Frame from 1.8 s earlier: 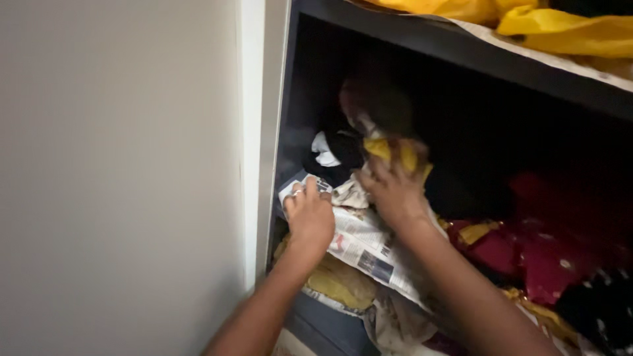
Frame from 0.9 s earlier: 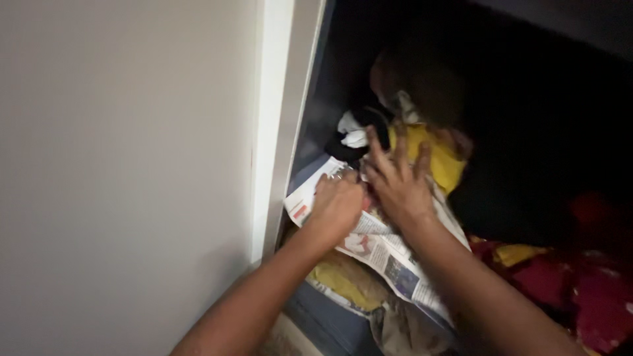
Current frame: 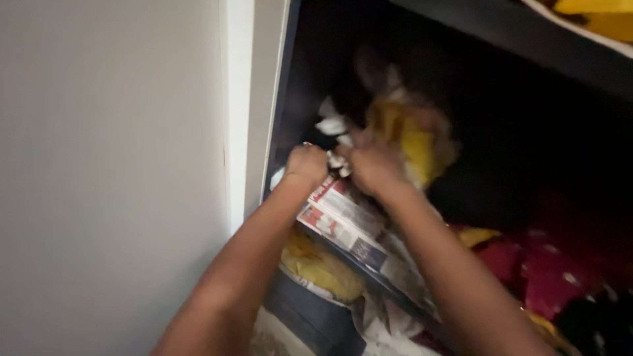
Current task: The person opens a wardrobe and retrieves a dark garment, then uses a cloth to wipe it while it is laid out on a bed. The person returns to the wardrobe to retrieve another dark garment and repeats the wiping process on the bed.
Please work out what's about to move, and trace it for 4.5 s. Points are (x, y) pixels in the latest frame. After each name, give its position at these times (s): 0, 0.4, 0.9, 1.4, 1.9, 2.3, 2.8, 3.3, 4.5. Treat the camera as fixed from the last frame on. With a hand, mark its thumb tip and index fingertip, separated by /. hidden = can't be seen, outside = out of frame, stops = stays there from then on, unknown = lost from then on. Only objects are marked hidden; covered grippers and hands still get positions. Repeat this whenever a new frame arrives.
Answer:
dark purple sparkly top: hidden hidden hidden (341, 180) (341, 180) (336, 173) (336, 177) (340, 208) (323, 226)
stained beige cloth: (341, 161) (422, 232) (387, 242) (369, 186) (450, 199) (449, 201) (449, 202) (448, 210) (434, 232)
bunch of clothes with yellow garment: (408, 136) (394, 169) (394, 169) (405, 147) (423, 109) (427, 113) (429, 113) (429, 119) (400, 165)
newspaper shelf liner: (348, 222) (355, 234) (376, 248) stops
left hand: (320, 163)/(318, 163) (336, 197)/(328, 180) (319, 201)/(314, 172) (340, 182)/(327, 162) (360, 193)/(353, 160) (321, 153)/(326, 155) (314, 155)/(322, 154) (330, 213)/(341, 210) (371, 192)/(332, 160)
right hand: (340, 154)/(339, 136) (385, 229)/(353, 212) (344, 237)/(343, 210) (391, 183)/(377, 158) (435, 142)/(431, 121) (428, 147)/(427, 125) (431, 148)/(427, 120) (440, 179)/(421, 131) (448, 212)/(421, 164)

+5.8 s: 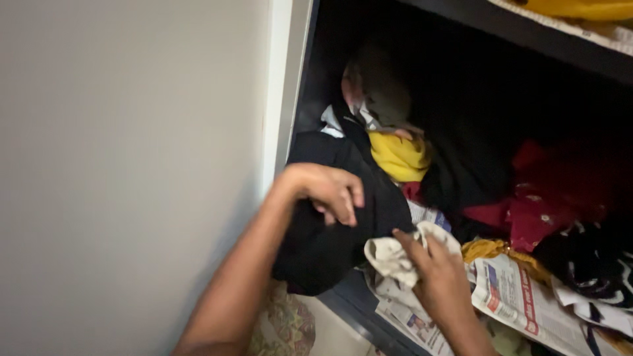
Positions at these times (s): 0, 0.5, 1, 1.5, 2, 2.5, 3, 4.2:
dark purple sparkly top: (331, 220) (334, 197) (350, 190) (477, 209) hidden hidden hidden hidden
stained beige cloth: (405, 257) (395, 279) (381, 253) hidden hidden hidden hidden hidden
left hand: (343, 221)/(355, 206) (363, 222)/(351, 202) (345, 211)/(339, 194) (384, 261)/(373, 254) unknown
right hand: (405, 271)/(397, 231) (395, 254)/(426, 208) (377, 234)/(370, 211) (576, 223)/(531, 178) unknown

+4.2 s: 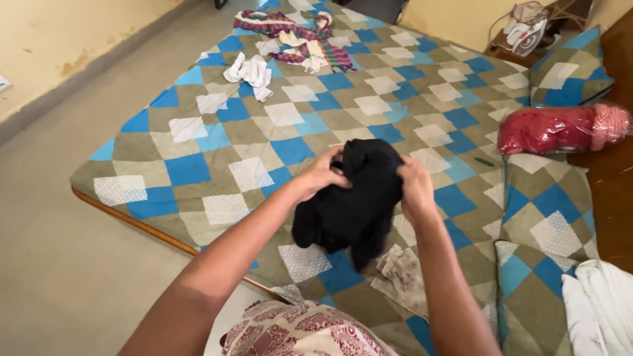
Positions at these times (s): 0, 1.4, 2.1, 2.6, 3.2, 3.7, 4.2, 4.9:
dark purple sparkly top: (354, 198) (345, 174) (369, 205) (328, 207) (348, 202) (349, 209) (344, 186) (364, 208)
left hand: (347, 185)/(351, 154) (303, 112)/(310, 106) (365, 210)/(383, 156) (366, 149)/(378, 156) (353, 150)/(355, 154) (354, 178)/(353, 179) (358, 136)/(372, 127) (362, 201)/(323, 193)
right hand: (396, 170)/(387, 161) (432, 157)/(439, 143) (433, 124)/(420, 126) (381, 190)/(405, 169) (413, 176)/(408, 169) (422, 160)/(415, 157) (361, 195)/(361, 196) (408, 173)/(400, 162)

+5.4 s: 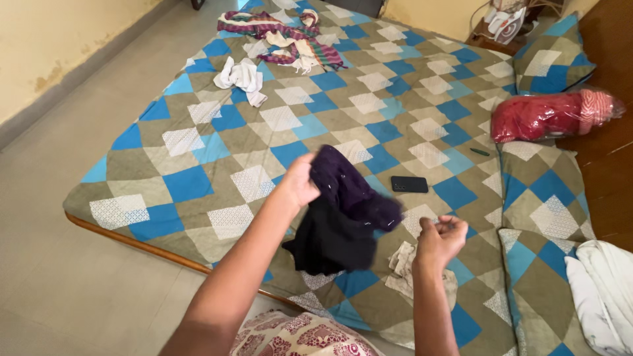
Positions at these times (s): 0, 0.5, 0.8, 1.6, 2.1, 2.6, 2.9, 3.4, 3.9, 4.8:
dark purple sparkly top: (341, 213) (334, 212) (370, 220) (350, 212) (343, 212) (341, 222) (334, 224) (337, 204) (361, 222) (332, 194)
left hand: (323, 155)/(331, 157) (329, 181)/(323, 146) (359, 200)/(361, 195) (335, 208)/(320, 158) (367, 144)/(376, 150) (359, 189)/(351, 162) (355, 169)/(344, 169) (287, 128)/(293, 145) (352, 208)/(351, 182) (354, 155)/(322, 121)
right hand: (419, 215)/(437, 213) (370, 180)/(364, 178) (400, 173)/(391, 158) (371, 157)/(365, 160) (361, 197)/(376, 172) (363, 160)/(361, 160) (370, 176)/(409, 168) (397, 185)/(384, 184) (433, 164)/(379, 166) (353, 159)/(351, 157)

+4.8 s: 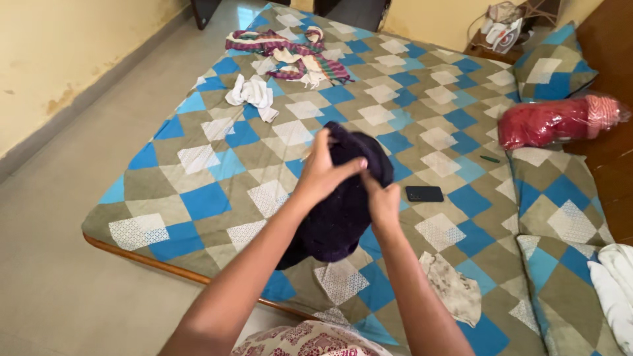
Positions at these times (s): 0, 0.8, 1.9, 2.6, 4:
dark purple sparkly top: (341, 203) (383, 209) (382, 201) (364, 176) (381, 212)
left hand: (364, 165)/(334, 131) (370, 204)/(362, 167) (351, 199)/(355, 188) (342, 183)/(335, 142) (384, 130)/(371, 125)
right hand: (363, 169)/(361, 167) (445, 165)/(408, 165) (451, 140)/(432, 142) (434, 130)/(420, 124) (446, 142)/(437, 150)

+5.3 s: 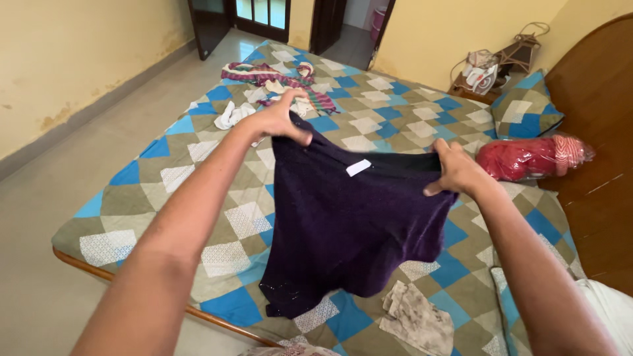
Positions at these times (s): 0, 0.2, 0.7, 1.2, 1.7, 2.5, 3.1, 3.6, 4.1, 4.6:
dark purple sparkly top: (348, 218) (347, 199) (356, 205) (358, 209) (373, 155) (357, 244) (382, 91) (341, 233) (329, 251) (322, 250)
left hand: (309, 137)/(302, 107) (302, 132)/(299, 114) (297, 113)/(291, 126) (296, 159)/(294, 163) (290, 23)/(281, 26) (270, 155)/(262, 148) (317, 12)/outside (251, 262)/(250, 255) outside/(246, 349) (253, 337)/(230, 344)
right hand: (429, 191)/(432, 151) (458, 168)/(465, 145) (437, 162)/(441, 142) (458, 147)/(467, 145) (517, 110)/(517, 99) (441, 202)/(450, 207) (531, 59)/(530, 47) (402, 310)/(399, 290) outside (350, 351)/(367, 331)

